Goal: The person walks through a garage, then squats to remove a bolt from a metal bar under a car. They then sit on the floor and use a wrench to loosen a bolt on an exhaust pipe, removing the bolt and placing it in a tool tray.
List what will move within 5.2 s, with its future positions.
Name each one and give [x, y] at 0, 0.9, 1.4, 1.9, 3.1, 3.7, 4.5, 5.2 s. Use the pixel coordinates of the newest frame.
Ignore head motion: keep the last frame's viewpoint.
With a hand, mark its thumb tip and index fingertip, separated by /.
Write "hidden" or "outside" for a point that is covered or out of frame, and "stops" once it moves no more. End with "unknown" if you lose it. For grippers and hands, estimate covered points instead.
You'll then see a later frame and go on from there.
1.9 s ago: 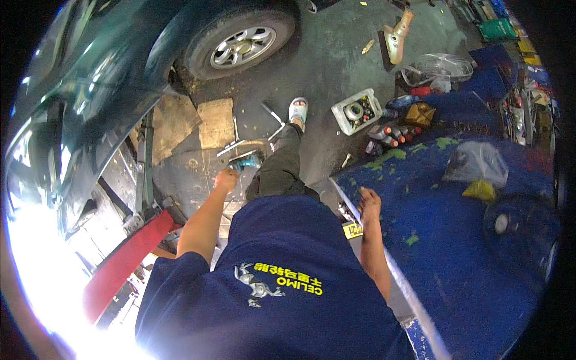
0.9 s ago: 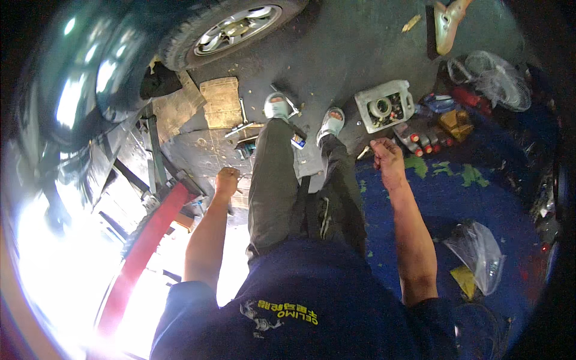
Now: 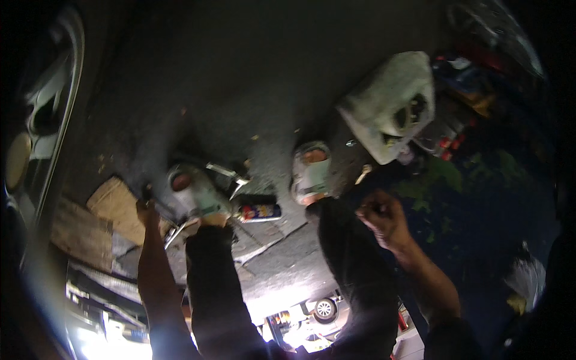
right hand: [359, 215]/[366, 211] [478, 248]/[473, 244] [510, 220]/[507, 218] [540, 112]/[540, 114] unknown

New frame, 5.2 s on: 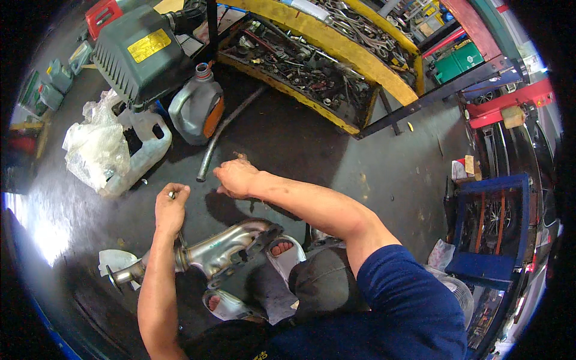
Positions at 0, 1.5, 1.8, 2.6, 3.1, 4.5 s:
rusty exhaust manifold pipe: [315, 234] [323, 205] [318, 207] [311, 205] [313, 204] [296, 195]
silver combination wrench: [176, 216] [217, 186] [220, 186] [218, 185] [210, 183] [179, 211]
left hand: [187, 188]/[185, 192] [224, 182]/[222, 178] [226, 179]/[220, 184] [229, 189]/[227, 177] [227, 179]/[223, 179] [188, 209]/[182, 200]
right hand: [221, 189]/[226, 179] [256, 179]/[257, 173] [266, 175]/[266, 173] [266, 175]/[271, 171] [267, 175]/[272, 171] [226, 192]/[225, 188]

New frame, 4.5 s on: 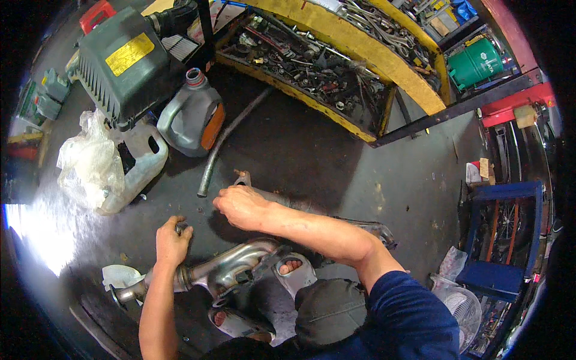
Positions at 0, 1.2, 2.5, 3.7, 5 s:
silver combination wrench: [179, 231] [191, 231] [197, 222] stops
left hand: [189, 230]/[182, 220] [209, 228]/[204, 219] [214, 214]/[211, 210] [217, 206]/[212, 209] [213, 207]/[210, 209]
right hand: [228, 212]/[227, 208] [222, 215]/[221, 203] [223, 212]/[218, 199] [226, 212]/[222, 200] [223, 208]/[226, 202]

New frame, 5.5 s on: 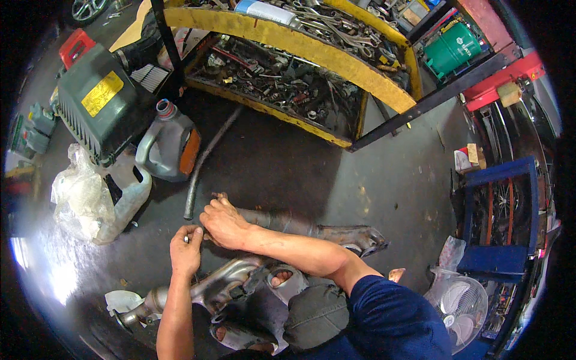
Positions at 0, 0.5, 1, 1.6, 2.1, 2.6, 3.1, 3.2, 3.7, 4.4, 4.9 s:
rusty exhaust manifold pipe: [292, 225] [296, 225] [291, 227] [287, 224] [283, 223] [293, 227] [310, 238] [310, 239] [293, 263] [290, 266] [285, 264]
silver combination wrench: [187, 241] [187, 250] [186, 249] [182, 247] [185, 252] [185, 245] [194, 238] [195, 238] [177, 262] [187, 257] [194, 263]
small metal nut: hidden hidden hidden hidden hidden hidden [216, 223] [215, 224] [188, 232] stops
left hand: [200, 230]/[197, 232] [197, 231]/[194, 232] [196, 234]/[194, 234] [192, 234]/[191, 237] [195, 236]/[193, 238] [195, 235]/[192, 236] [206, 232]/[203, 228] [207, 232]/[203, 228] [178, 234]/[176, 233] [181, 232]/[182, 235] [180, 231]/[182, 234]
right hand: [208, 231]/[210, 223] [210, 234]/[211, 225] [207, 233]/[208, 218] [213, 231]/[205, 224] [213, 229]/[211, 224] [217, 228]/[212, 222] [233, 210]/[227, 201] [224, 220]/[217, 211] [214, 230]/[213, 223] [219, 223]/[217, 217] [223, 222]/[221, 213]

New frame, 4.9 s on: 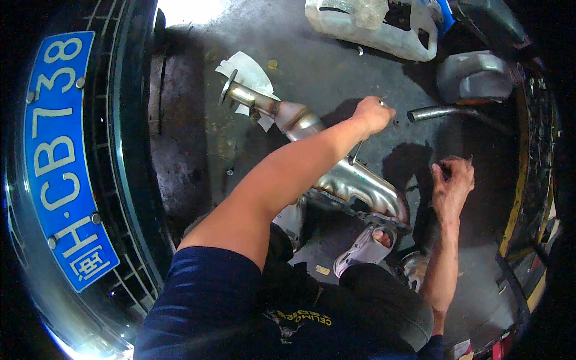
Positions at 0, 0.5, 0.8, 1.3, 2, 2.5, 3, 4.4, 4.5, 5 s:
rusty exhaust manifold pipe: [419, 252] [419, 253] [421, 254] [420, 255] [420, 243] [427, 226] [426, 222] [451, 239] [452, 240] [455, 245]
silver combination wrench: [363, 141] [358, 139] [357, 136] [374, 132] [366, 141] [360, 147] [365, 148] [379, 118] [380, 116] [391, 145]
small metal nut: [396, 121] [396, 121] [396, 121] [394, 115] [390, 107] [387, 105] [387, 105] hidden hidden hidden
left hand: [394, 113]/[387, 115] [386, 109]/[381, 109] [382, 111]/[378, 113] [394, 125]/[388, 116] [392, 127]/[396, 118] [391, 125]/[390, 116] [392, 124]/[392, 116] [387, 124]/[381, 113] [388, 124]/[383, 113] [427, 138]/[419, 135]
right hand: [437, 169]/[445, 162] [436, 164]/[443, 163] [433, 167]/[439, 159] [432, 165]/[438, 160] [438, 166]/[444, 161] [444, 169]/[446, 161] [445, 170]/[446, 163] [427, 169]/[434, 169] [428, 168]/[435, 169] [438, 168]/[451, 163]

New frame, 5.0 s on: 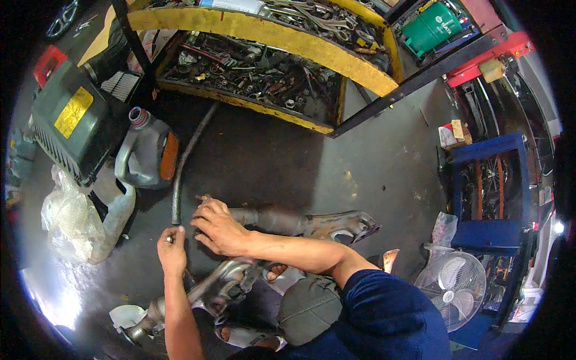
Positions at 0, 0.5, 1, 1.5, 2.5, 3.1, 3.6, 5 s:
rusty exhaust manifold pipe: [281, 220] [289, 221] [290, 220] [286, 230] [288, 232] [267, 227] [277, 239] [268, 224]
silver combination wrench: [182, 264] [186, 260] [184, 237] [185, 268] [226, 209] [224, 253] [181, 255] [203, 255]
left hand: [183, 229]/[182, 233] [194, 234]/[191, 234] [195, 235]/[192, 233] [179, 236]/[182, 234] [225, 240]/[211, 229] [216, 244]/[212, 225] [198, 237]/[208, 221] [210, 227]/[201, 219]
right hand: [199, 237]/[196, 224] [234, 208]/[233, 198] [241, 206]/[243, 196] [238, 214]/[238, 204] [219, 202]/[215, 209] [219, 260]/[211, 255] [183, 258]/[185, 253] [211, 280]/[202, 275]

